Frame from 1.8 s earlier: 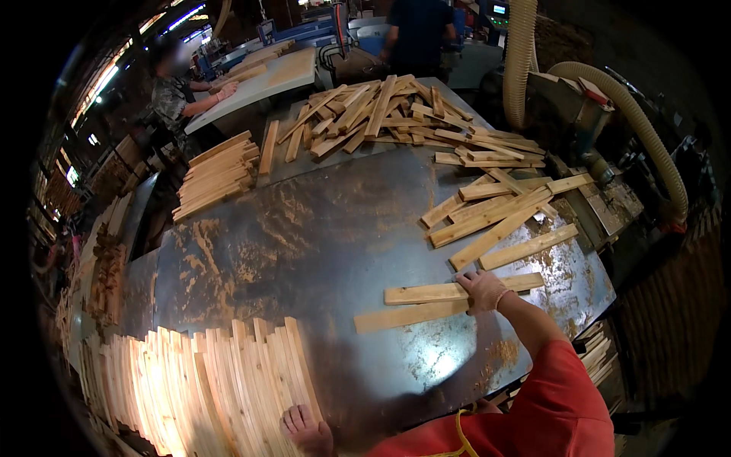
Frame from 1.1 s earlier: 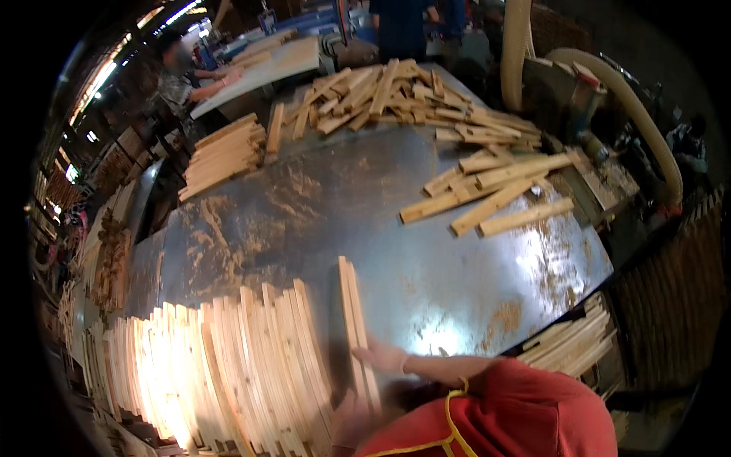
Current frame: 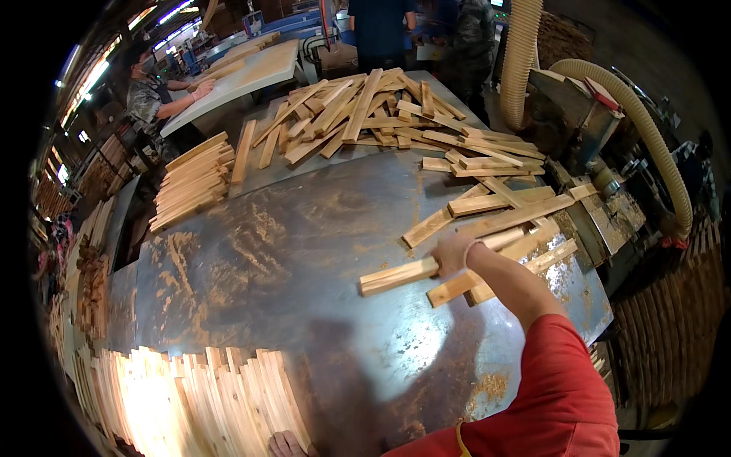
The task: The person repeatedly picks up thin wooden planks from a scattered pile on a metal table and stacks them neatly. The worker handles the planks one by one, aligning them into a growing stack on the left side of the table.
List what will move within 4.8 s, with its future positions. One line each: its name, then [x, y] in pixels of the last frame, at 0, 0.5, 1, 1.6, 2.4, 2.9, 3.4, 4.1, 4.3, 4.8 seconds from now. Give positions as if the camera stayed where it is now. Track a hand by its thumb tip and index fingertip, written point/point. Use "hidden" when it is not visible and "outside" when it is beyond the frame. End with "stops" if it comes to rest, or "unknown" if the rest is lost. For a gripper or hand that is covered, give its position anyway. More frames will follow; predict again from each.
pair of pale wooden planks: [440, 264] [362, 349] [299, 402] [299, 402] hidden hidden hidden hidden hidden hidden
thin wooden plank: [493, 265] [493, 265] [493, 265] [523, 284] [322, 422] [320, 418] [320, 418] hidden hidden hidden
thin wooden plank: [530, 267] [530, 267] [530, 267] [526, 275] [310, 414] [309, 415] [309, 415] hidden hidden hidden
pair of pale wooden planks: hidden hidden hidden [482, 246] [482, 246] [434, 255] [431, 346] [323, 394] stops
thin wooden plank: hidden hidden hidden [286, 271] [286, 271] [286, 271] [286, 271] [286, 271] [286, 271] [265, 277]
thin wooden plank: hidden hidden hidden hidden hidden [537, 210] [537, 210] [537, 210] [504, 228] [292, 281]
left hand: [308, 444]/[289, 435] [314, 441]/[290, 427] [327, 447]/[302, 431] [319, 447]/[304, 440] [339, 445]/[309, 427] [335, 452]/[311, 436] [342, 447]/[316, 432] [349, 446]/[329, 431] [346, 447]/[329, 435] [343, 442]/[335, 435]
right hand: [437, 276]/[438, 261] [343, 352]/[357, 351] [442, 341]/[448, 320] [507, 291]/[503, 272] [332, 416]/[325, 388] [463, 262]/[455, 235] [417, 352]/[424, 325] [508, 244]/[509, 215] [519, 242]/[508, 206] [340, 283]/[322, 256]

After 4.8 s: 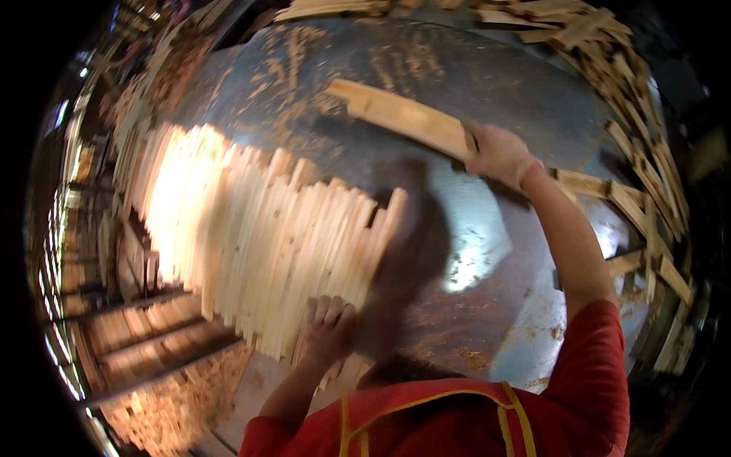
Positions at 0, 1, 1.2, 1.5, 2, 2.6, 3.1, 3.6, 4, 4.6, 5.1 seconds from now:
thin wooden plank: [394, 107] [380, 308] [380, 308] hidden hidden hidden hidden hidden hidden hidden hidden
thin wooden plank: [432, 130] [372, 338] [376, 329] hidden hidden hidden hidden hidden hidden hidden hidden
bundle of pale wooden planks: hidden [363, 308] [371, 307] [414, 287] [414, 256] [295, 258] [291, 261] [277, 262] stops
thin wooden plank: hidden hidden hidden [589, 234] [589, 234] [589, 234] [589, 234] [540, 204] [474, 183] [348, 285] [348, 285]
yellowish wooden planks: hidden hidden hidden hidden hidden hidden hidden hidden hidden [302, 287] [317, 272]
left hand: [352, 321]/[350, 311] [305, 344]/[286, 332] [302, 349]/[315, 344] [349, 364]/[353, 354] [395, 274]/[354, 243] [264, 256]/[258, 231] [260, 262]/[259, 253] [334, 324]/[321, 290] [322, 302]/[324, 280] [236, 299]/[233, 288] [241, 295]/[240, 284]
right hand: [474, 167]/[471, 127] [387, 335]/[405, 311] [403, 310]/[427, 281] [438, 286]/[462, 260] [437, 277]/[449, 245] [322, 284]/[319, 253] [296, 286]/[319, 271] [519, 214]/[526, 165] [497, 229]/[507, 183] [327, 300]/[340, 294] [297, 256]/[329, 239]

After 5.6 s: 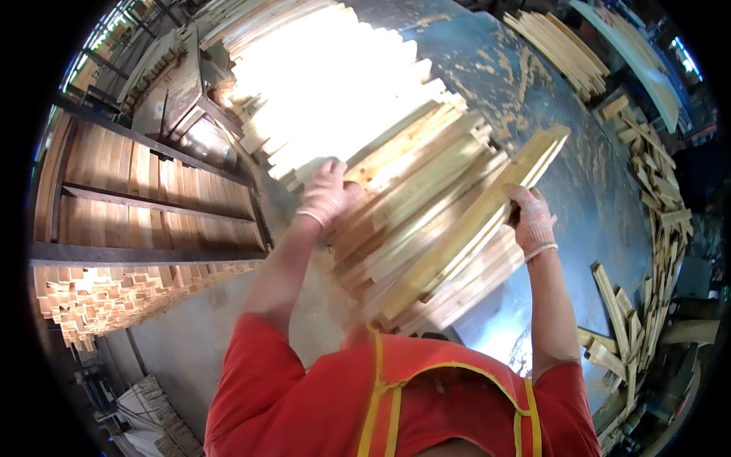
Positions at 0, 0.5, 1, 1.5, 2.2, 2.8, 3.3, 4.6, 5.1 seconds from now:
yellowish wooden planks: [480, 219] [375, 155] [316, 103] [317, 116] stops
orange-brown wooden plank: hidden hidden [411, 201] [411, 201] [484, 283] [414, 283] hidden [496, 293] [518, 291]
thin wooden plank: hidden hidden hidden hidden hidden [547, 366] [551, 351] [516, 321] [543, 319]
thin wooden plank: hidden hidden hidden hidden hidden hidden [620, 313] [557, 323] [598, 285]
left hand: [357, 184]/[346, 168] [369, 175]/[361, 144] [305, 133]/[299, 104] [426, 235]/[420, 188] [463, 336]/[477, 311] [444, 303]/[459, 290] [458, 356]/[487, 321] [499, 323]/[493, 302] [524, 308]/[518, 311]
right hand: [506, 186]/[506, 186] [397, 160]/[400, 161] [492, 243]/[513, 240] [444, 262]/[448, 252] [598, 325]/[617, 305] [535, 371]/[546, 346] [555, 329]/[564, 313] [510, 357]/[538, 346] [559, 318]/[580, 308]

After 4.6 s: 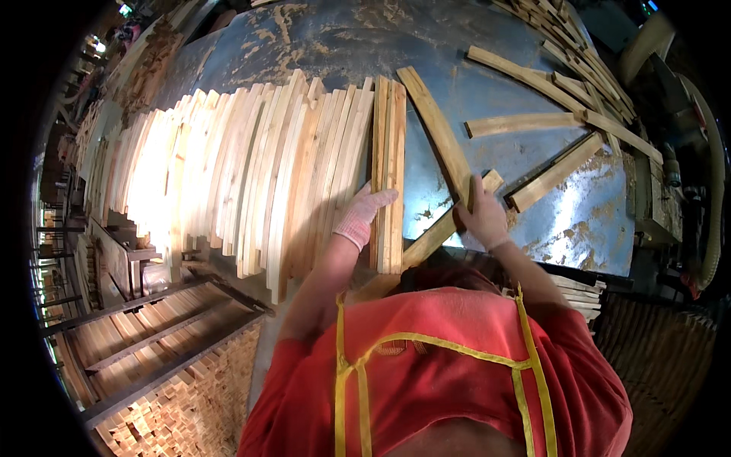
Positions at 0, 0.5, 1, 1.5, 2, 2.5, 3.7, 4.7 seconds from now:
orange-brown wooden plank: [380, 174] [384, 154] [373, 168] [263, 157] [182, 185] [179, 199] [179, 199] hidden
thin wooden plank: [394, 175] [402, 147] [416, 154] outside hidden hidden hidden hidden
thin wooden plank: [434, 236] [434, 236] [434, 236] [434, 236] [434, 236] [404, 145] [379, 188] [405, 214]
thin wooden plank: [443, 139] [458, 78] [462, 75] [453, 71] [384, 71] stops
thin wooden plank: hidden [532, 94] [532, 94] [532, 94] [532, 94] [451, 65] [337, 143] [183, 201]
thin wooden plank: hidden hidden hidden hidden [563, 86] [511, 78] [373, 156] [379, 170]
left hand: [397, 192]/[389, 183] [391, 158]/[403, 167] [369, 173]/[380, 178] [265, 195]/[264, 189] [206, 198]/[192, 190] [418, 191]/[398, 155] [389, 182]/[361, 162] [202, 211]/[189, 205]
right hand: [461, 210]/[477, 177] [474, 139]/[484, 113] [423, 219]/[417, 212] [471, 130]/[475, 113] [475, 158]/[483, 141] [476, 99]/[474, 66] [397, 181]/[393, 171] [385, 173]/[407, 149]

